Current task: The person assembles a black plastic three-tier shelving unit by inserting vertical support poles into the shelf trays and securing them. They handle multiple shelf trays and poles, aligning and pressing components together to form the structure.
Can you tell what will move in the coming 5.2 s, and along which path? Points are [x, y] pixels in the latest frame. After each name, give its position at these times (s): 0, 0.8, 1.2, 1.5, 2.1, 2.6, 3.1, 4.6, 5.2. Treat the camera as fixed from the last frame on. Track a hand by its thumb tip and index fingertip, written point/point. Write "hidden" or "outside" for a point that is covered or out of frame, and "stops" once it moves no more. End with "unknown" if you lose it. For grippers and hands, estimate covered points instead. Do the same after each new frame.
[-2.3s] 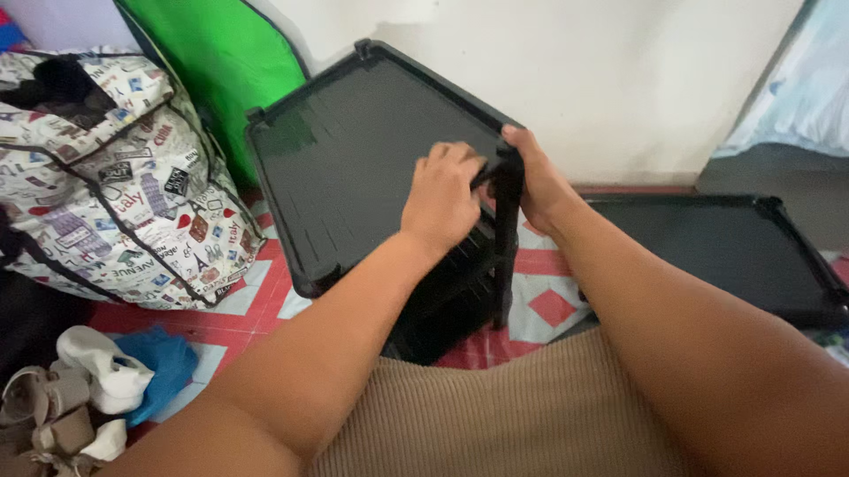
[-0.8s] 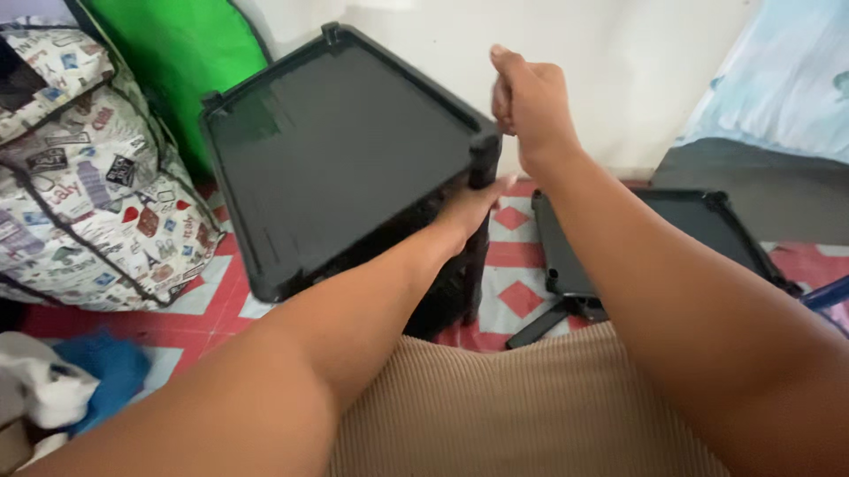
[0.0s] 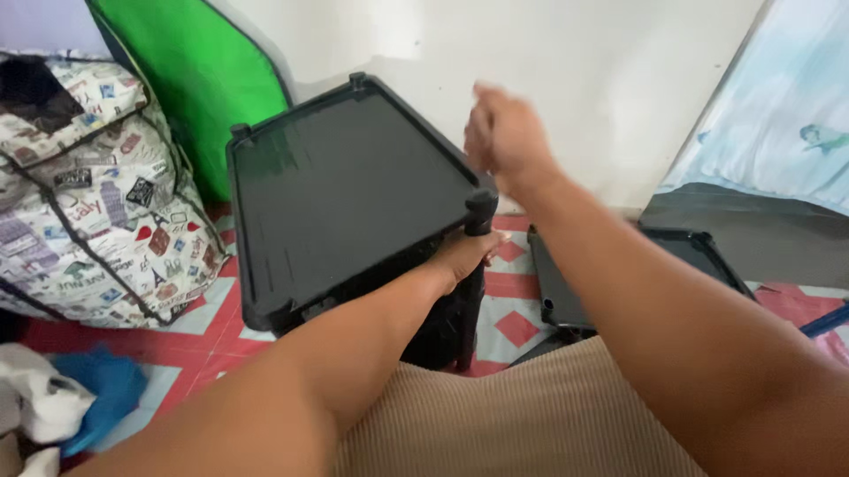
black three-tier shelving unit: [371, 232] [367, 233] [366, 229] [369, 232] [368, 229] [373, 233] [339, 242] [376, 223] [379, 223]
left hand: [507, 235]/[488, 253] [507, 236]/[500, 248] [508, 237]/[498, 249] [510, 237]/[500, 250] [509, 236]/[499, 248] [507, 215]/[499, 234] [460, 201]/[454, 247] [156, 172]/[196, 175] [162, 178]/[205, 186]
right hand: [482, 79]/[503, 132] [455, 101]/[479, 150] [466, 101]/[494, 153] [480, 81]/[501, 133] [468, 109]/[493, 159] [523, 170]/[505, 181] [435, 150]/[413, 179] [534, 152]/[531, 144] [504, 153]/[507, 135]

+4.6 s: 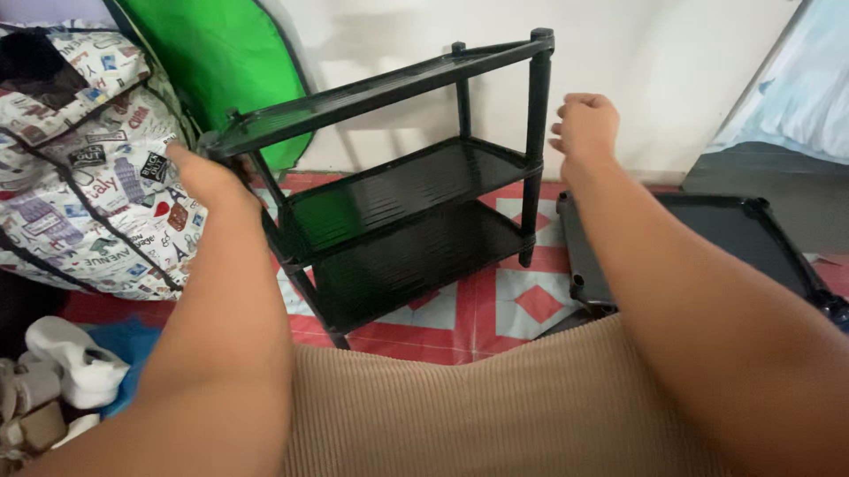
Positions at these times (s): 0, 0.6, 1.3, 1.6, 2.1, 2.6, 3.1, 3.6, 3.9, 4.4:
black three-tier shelving unit: [395, 192] [398, 192] [391, 199] [384, 202] [383, 201] [378, 205] [383, 201] [384, 206] [381, 200] [390, 198]
left hand: [171, 143]/[211, 145] [176, 149]/[219, 157] [149, 186]/[178, 166] [133, 187]/[153, 171] [435, 129]/[414, 145] [532, 113]/[557, 134] [528, 115]/[545, 135] [512, 112]/[536, 134] [520, 117]/[534, 144] [524, 121]/[541, 141]
right hand: [568, 108]/[565, 99] [533, 112]/[538, 92] [532, 136]/[545, 116] [524, 152]/[530, 139] [571, 75]/[535, 122] [546, 102]/[529, 133] [548, 100]/[530, 126] [551, 91]/[517, 133] [550, 97]/[524, 126] [551, 101]/[532, 124]

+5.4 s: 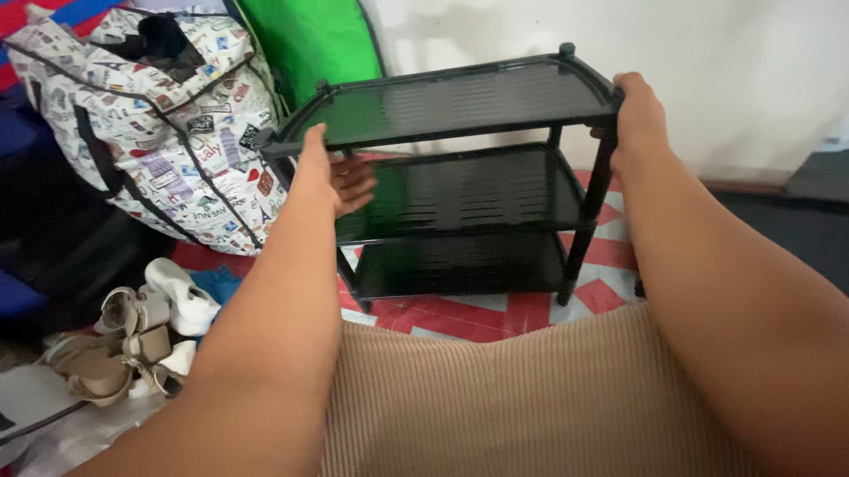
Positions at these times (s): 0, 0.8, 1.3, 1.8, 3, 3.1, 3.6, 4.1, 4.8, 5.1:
black three-tier shelving unit: [454, 186] [448, 179] [452, 184] [449, 175] [449, 175] [451, 178] [453, 174] [464, 170] [516, 144] [519, 146]
left hand: [321, 125]/[353, 157] [262, 114]/[293, 139] [282, 116]/[308, 139] [264, 66]/[247, 69] [261, 58]/[249, 65] [256, 73]/[263, 86] [296, 109]/[309, 127] [322, 91]/[332, 111] [378, 30]/[415, 31] [397, 16]/[433, 22]
right hand: [624, 73]/[608, 88] [633, 68]/[622, 87] [639, 71]/[628, 89] [634, 67]/[619, 87] [630, 68]/[618, 85] [634, 70]/[621, 90] [641, 76]/[622, 108] [658, 79]/[647, 105] [442, 174]/[448, 155] [427, 184]/[452, 175]

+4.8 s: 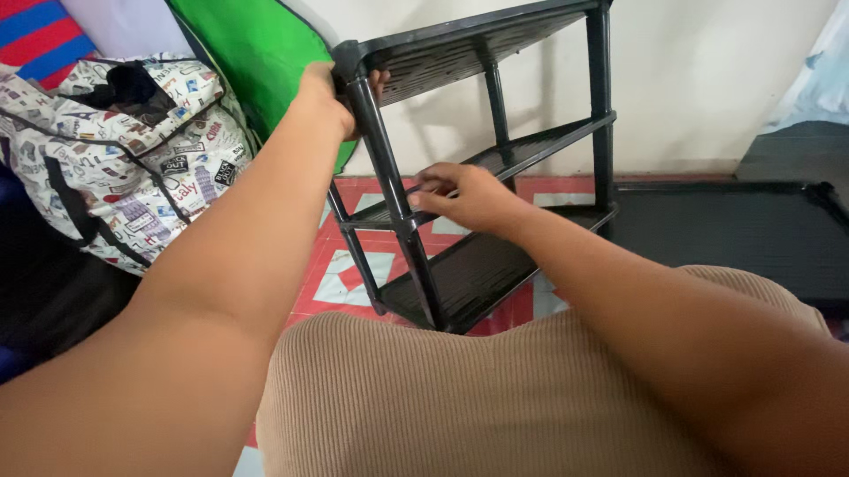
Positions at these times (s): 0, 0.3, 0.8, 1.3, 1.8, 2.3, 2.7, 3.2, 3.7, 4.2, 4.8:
black three-tier shelving unit: [484, 166] [489, 168] [485, 177] [433, 187] [443, 175] [469, 161] [474, 180] [472, 172] [474, 162] [464, 157] [461, 170]
left hand: [339, 68]/[374, 66] [355, 55]/[391, 58] [340, 91]/[352, 89] [388, 105]/[400, 102] [474, 139]/[489, 128] [458, 167]/[509, 171] [358, 153]/[366, 156] [378, 146]/[392, 155] [420, 140]/[422, 153] [465, 154]/[457, 168] [380, 155]/[381, 158]
right hand: [415, 203]/[420, 183] [401, 214]/[426, 202] [417, 223]/[439, 206] [481, 206]/[488, 172] [540, 195]/[556, 173] [563, 150]/[566, 156] [509, 146]/[519, 159] [498, 161]/[494, 154] [556, 139]/[548, 146] [594, 141]/[591, 137] [574, 161]/[607, 186]

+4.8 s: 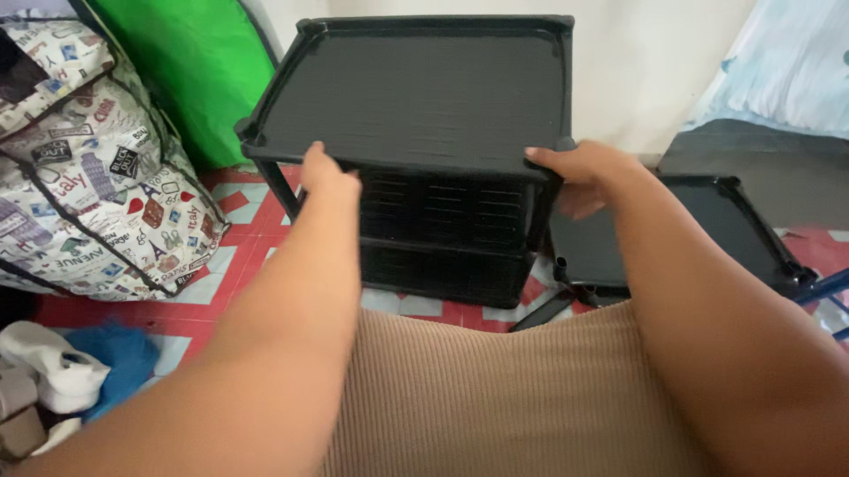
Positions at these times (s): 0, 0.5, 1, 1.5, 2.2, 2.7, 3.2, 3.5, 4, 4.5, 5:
black three-tier shelving unit: [414, 162] [431, 154] [434, 153] [428, 159] [437, 156] stops
black plastic support pole: [541, 314] [541, 314] [541, 314] [541, 314] [541, 314] [541, 314] [570, 306] [568, 305] [549, 315] [529, 315] [538, 304]
black plastic support pole: hidden hidden hidden hidden [648, 320] [648, 320] [654, 321] [656, 321] [661, 322] [634, 323] [609, 315]
left hand: [318, 145]/[321, 148] [348, 142]/[346, 137] [347, 143]/[345, 136] [343, 149]/[348, 147] [527, 162]/[536, 198] [618, 262]/[625, 259] [558, 329]/[560, 324] [555, 336]/[542, 318] [550, 341]/[540, 333] [543, 331]/[530, 330] [539, 322]/[521, 324]
right hand: [532, 151]/[563, 176] [575, 135]/[575, 141] [575, 134]/[574, 136] [589, 116]/[570, 147] [639, 189]/[631, 207] [691, 286]/[682, 294] [639, 307]/[636, 311] [654, 311]/[657, 316] [645, 342]/[650, 347] [614, 335]/[619, 335] [596, 317]/[590, 310]

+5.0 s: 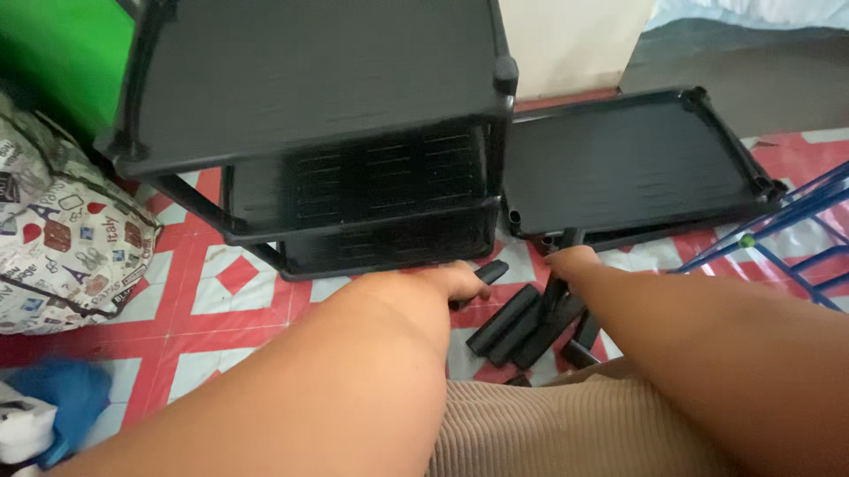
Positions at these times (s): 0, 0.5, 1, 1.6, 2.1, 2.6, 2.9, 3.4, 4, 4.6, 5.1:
black plastic support pole: [478, 282] [509, 271] [506, 264] [458, 244] [441, 250] [459, 237] [467, 236] [454, 234] [454, 233] [454, 228] [458, 227]
black plastic support pole: [561, 274] [562, 276] [567, 278] [522, 273] [489, 269] [502, 262] [504, 255] stops
left hand: [485, 296]/[468, 301] [533, 257]/[510, 273] [521, 237]/[503, 270] [466, 233]/[453, 239] [439, 256]/[476, 235] [470, 236]/[455, 238] [482, 238]/[465, 237] [463, 239]/[442, 245] [455, 244]/[451, 244] [457, 245]/[455, 244] [462, 245]/[463, 238]
right hand: [552, 272]/[546, 264] [551, 250]/[554, 254] [553, 233]/[549, 252] [511, 236]/[514, 229] [486, 208]/[482, 226] [502, 197]/[501, 215] [509, 188]/[511, 210] [502, 183]/[503, 209] [498, 181]/[498, 208] [498, 183]/[493, 212] [500, 178]/[499, 202]

